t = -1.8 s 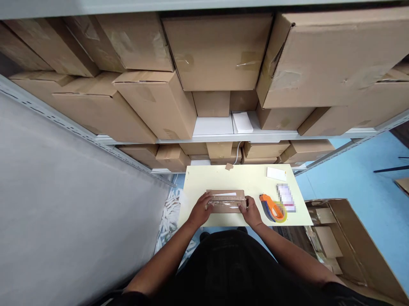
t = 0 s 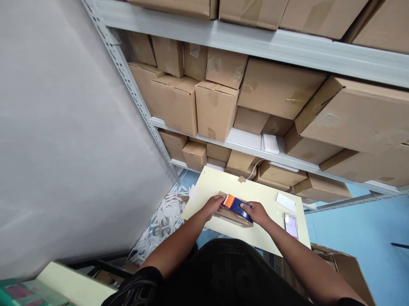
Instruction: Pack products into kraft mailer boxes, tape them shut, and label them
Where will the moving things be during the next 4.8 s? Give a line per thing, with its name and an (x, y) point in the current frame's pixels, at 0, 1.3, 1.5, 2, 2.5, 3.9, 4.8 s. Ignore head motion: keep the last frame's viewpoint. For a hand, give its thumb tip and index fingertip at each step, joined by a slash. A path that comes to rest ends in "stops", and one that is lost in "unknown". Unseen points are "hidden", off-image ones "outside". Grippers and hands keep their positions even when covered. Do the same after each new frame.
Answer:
small kraft mailer box: (233, 213) (233, 212) (233, 212) (235, 212) (236, 209) (243, 207) (240, 208)
orange and blue tape dispenser: (237, 207) (233, 204) (237, 205) (241, 206) (241, 204) (273, 224) (273, 223)
left hand: (225, 197)/(226, 202) (220, 199)/(219, 201) (212, 198)/(213, 199) (216, 201)/(214, 200) (227, 216)/(227, 198) (228, 216)/(228, 196) (221, 205)/(221, 197)
right hand: (240, 205)/(247, 215) (234, 200)/(241, 210) (237, 201)/(245, 210) (239, 201)/(248, 211) (239, 201)/(247, 209) (273, 229)/(274, 234) unknown

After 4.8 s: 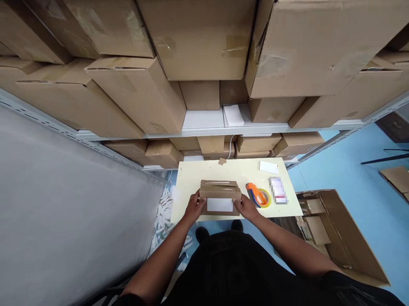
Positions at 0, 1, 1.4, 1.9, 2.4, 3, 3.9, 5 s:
small kraft mailer box: (220, 197) (228, 188) (228, 188) (228, 188) (228, 188) (222, 182) (219, 188) (230, 182)
orange and blue tape dispenser: (258, 196) (257, 193) (259, 206) (263, 215) (258, 217) (259, 223) (247, 228) (247, 211)
left hand: (204, 198)/(202, 190) (212, 207)/(212, 205) (253, 188)/(248, 194) (251, 201)/(247, 202) (247, 200)/(247, 203) (243, 191)/(242, 187) (200, 198)/(218, 188) (234, 202)/(227, 182)

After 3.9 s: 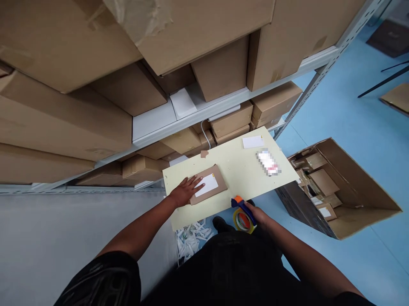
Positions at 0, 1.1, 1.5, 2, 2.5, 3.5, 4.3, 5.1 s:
small kraft mailer box: (206, 184) (213, 176) (210, 177) (207, 180) (213, 180) (212, 179) (207, 185) (212, 184)
orange and blue tape dispenser: (243, 214) (240, 198) (239, 193) (237, 182) (236, 193) (234, 215) (237, 184) (235, 195)
left hand: (189, 202)/(204, 185) (224, 193)/(211, 177) (220, 202)/(217, 186) (211, 194)/(205, 177) (220, 201)/(212, 183) (225, 195)/(213, 177) (213, 200)/(209, 181) (220, 208)/(212, 186)

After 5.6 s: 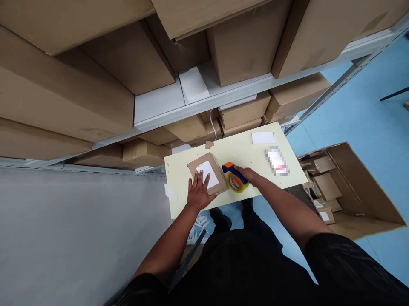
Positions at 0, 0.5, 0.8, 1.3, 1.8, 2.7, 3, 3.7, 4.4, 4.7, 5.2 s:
orange and blue tape dispenser: (235, 177) (236, 193) (234, 177) (234, 198) (238, 203) (241, 176) (241, 176) (240, 173) (197, 136) (147, 103) (149, 93)
left hand: (217, 192)/(209, 174) (218, 195)/(210, 175) (214, 185)/(206, 168) (215, 187)/(208, 169) (216, 187)/(208, 169) (187, 198)/(193, 192) (186, 199)/(191, 195) (182, 191)/(182, 187) (176, 222)/(178, 223) unknown
right hand: (235, 167)/(236, 176) (238, 180)/(233, 186) (233, 164)/(233, 172) (229, 185)/(231, 194) (235, 195)/(242, 202) (225, 189)/(221, 178) (227, 188)/(223, 183) (234, 180)/(238, 174) (200, 150)/(207, 148) (153, 115)/(158, 108) (170, 138)/(169, 123)

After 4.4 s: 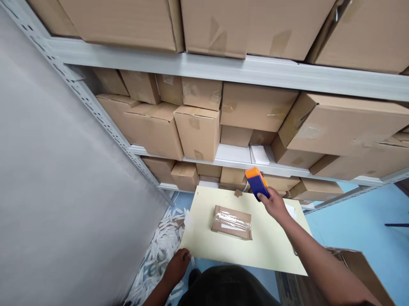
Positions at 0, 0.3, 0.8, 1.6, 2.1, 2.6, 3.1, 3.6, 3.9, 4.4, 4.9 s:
orange and blue tape dispenser: (257, 183) (233, 151) (234, 146) stops
right hand: (258, 193)/(260, 194) (236, 159)/(239, 156) (241, 176)/(244, 167) (260, 260)/(258, 255) (260, 241)/(258, 240) (263, 242)/(261, 241) (283, 239)/(279, 239) (297, 236)/(293, 237) (297, 234)/(293, 235) (295, 232)/(291, 233) (293, 231)/(289, 232)

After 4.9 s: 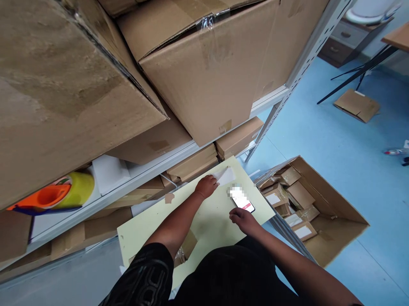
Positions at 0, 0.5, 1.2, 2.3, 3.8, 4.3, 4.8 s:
white shipping label: (224, 177) (210, 179) (204, 187) (152, 266) (158, 271) (153, 285) (144, 287)
left hand: (218, 184)/(215, 186) (203, 178)/(203, 181) (194, 187)/(194, 190) outside outside/(143, 303) outside outside
right hand: (230, 216)/(229, 217) (226, 201)/(225, 198) (217, 184)/(213, 175) (126, 301)/(140, 282) (243, 209)/(239, 196) outside/(172, 302) outside

